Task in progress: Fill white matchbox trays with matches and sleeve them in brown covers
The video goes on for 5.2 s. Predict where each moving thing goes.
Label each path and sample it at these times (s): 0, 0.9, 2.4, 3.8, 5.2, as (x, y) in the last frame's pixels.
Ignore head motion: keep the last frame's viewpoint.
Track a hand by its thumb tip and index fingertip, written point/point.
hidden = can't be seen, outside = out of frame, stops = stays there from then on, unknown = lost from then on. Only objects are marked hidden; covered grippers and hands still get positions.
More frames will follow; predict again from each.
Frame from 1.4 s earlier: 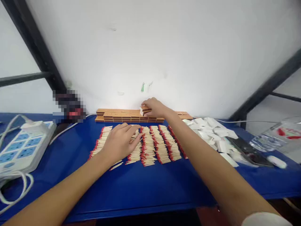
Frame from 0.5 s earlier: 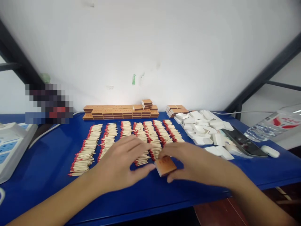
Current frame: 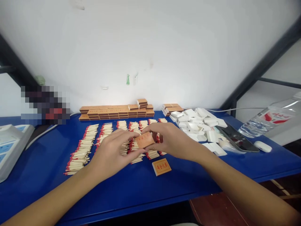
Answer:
brown matchbox cover: (145, 140) (138, 136) (151, 122) stops
white matchbox tray: hidden (129, 137) hidden (76, 129) (77, 121)
left hand: (143, 149)/(141, 136) (138, 143)/(134, 130) unknown
right hand: (145, 150)/(142, 138) (141, 133)/(146, 139) (153, 120)/(159, 127) stops

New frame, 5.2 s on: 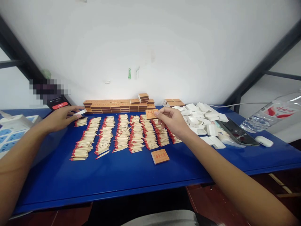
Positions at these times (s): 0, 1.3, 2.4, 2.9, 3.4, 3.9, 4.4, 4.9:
brown matchbox cover: (152, 114) (185, 92) (157, 103) hidden hidden hidden hidden hidden
white matchbox tray: (80, 113) hidden (92, 108) (93, 109) (109, 121) (178, 95) hidden hidden
right hand: (153, 112)/(159, 119) (187, 89)/(188, 98) (150, 107)/(155, 103) (149, 108)/(156, 105) (136, 114)/(134, 108) (175, 94)/(177, 98) (174, 123)/(173, 120) (164, 164)/(160, 152)

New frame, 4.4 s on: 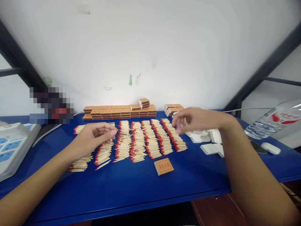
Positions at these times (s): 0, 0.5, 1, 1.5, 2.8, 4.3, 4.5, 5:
brown matchbox cover: (164, 166) (159, 168) (129, 144) (130, 141) (146, 122) (148, 120) stops
white matchbox tray: hidden hidden hidden (119, 143) (74, 137) (68, 128) (64, 134) (69, 143)
bunch of red-tipped matches: hidden hidden hidden (118, 143) (74, 135) (77, 135) stops
left hand: (119, 132)/(116, 133) (120, 137)/(118, 137) (130, 151)/(130, 138) (129, 150)/(128, 135) (77, 139)/(78, 133) (72, 130)/(68, 120) (61, 135)/(64, 121) (67, 144)/(74, 135)
right hand: (177, 130)/(176, 127) (169, 176)/(165, 162) (134, 153)/(136, 140) (132, 140)/(139, 146) (147, 121)/(154, 128) (150, 119)/(155, 126) (151, 119)/(155, 126) (151, 117)/(156, 123)

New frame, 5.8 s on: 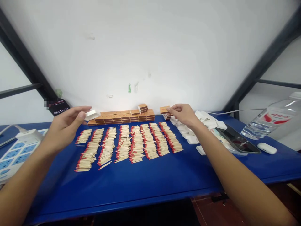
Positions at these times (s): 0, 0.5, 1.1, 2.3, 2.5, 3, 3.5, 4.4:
brown matchbox cover: (165, 110) (190, 99) (180, 98) hidden hidden hidden hidden hidden
white matchbox tray: (92, 115) (157, 140) (164, 110) hidden hidden hidden hidden hidden
brown matchbox: hidden hidden hidden (123, 135) (126, 131) (136, 135) (89, 114) (88, 121)
left hand: (89, 112)/(92, 109) (156, 133)/(159, 137) (176, 118)/(173, 107) (124, 139)/(123, 135) (127, 135)/(128, 128) (137, 143)/(135, 130) (93, 116)/(87, 111) (89, 118)/(86, 122)
right hand: (165, 109)/(169, 112) (192, 99)/(193, 101) (188, 97)/(189, 100) (146, 128)/(149, 132) (145, 130)/(146, 129) (138, 132)/(142, 135) (143, 127)/(146, 132) (145, 131)/(147, 133)

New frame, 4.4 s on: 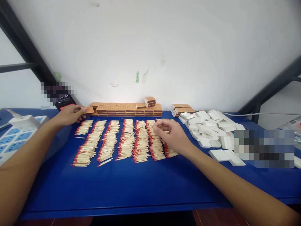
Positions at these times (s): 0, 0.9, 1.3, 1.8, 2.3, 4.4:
left hand: (90, 107)/(87, 111) (87, 111)/(84, 117) (90, 111)/(86, 117) (94, 113)/(86, 115) (93, 111)/(85, 116) (97, 114)/(88, 113)

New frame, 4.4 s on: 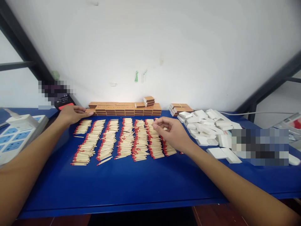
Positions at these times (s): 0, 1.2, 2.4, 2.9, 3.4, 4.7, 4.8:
brown matchbox: (90, 111) (89, 108) (122, 117) (122, 104) stops
brown matchbox cover: (149, 99) (148, 99) (155, 107) (160, 109) (144, 118) (152, 112) (152, 112)
white matchbox tray with matches: hidden hidden (152, 111) (155, 111) (138, 121) (109, 114) (103, 114)
left hand: (96, 114)/(87, 112) (98, 108)/(85, 102) (126, 123)/(124, 115) (125, 107)/(122, 104) (138, 124)/(142, 115) (117, 118)/(115, 111) (111, 118)/(108, 111)
right hand: (152, 126)/(154, 128) (145, 103)/(153, 101) (150, 112)/(156, 104) (154, 112)/(162, 112) (135, 125)/(143, 120) (152, 109)/(155, 116) (151, 110)/(155, 116)

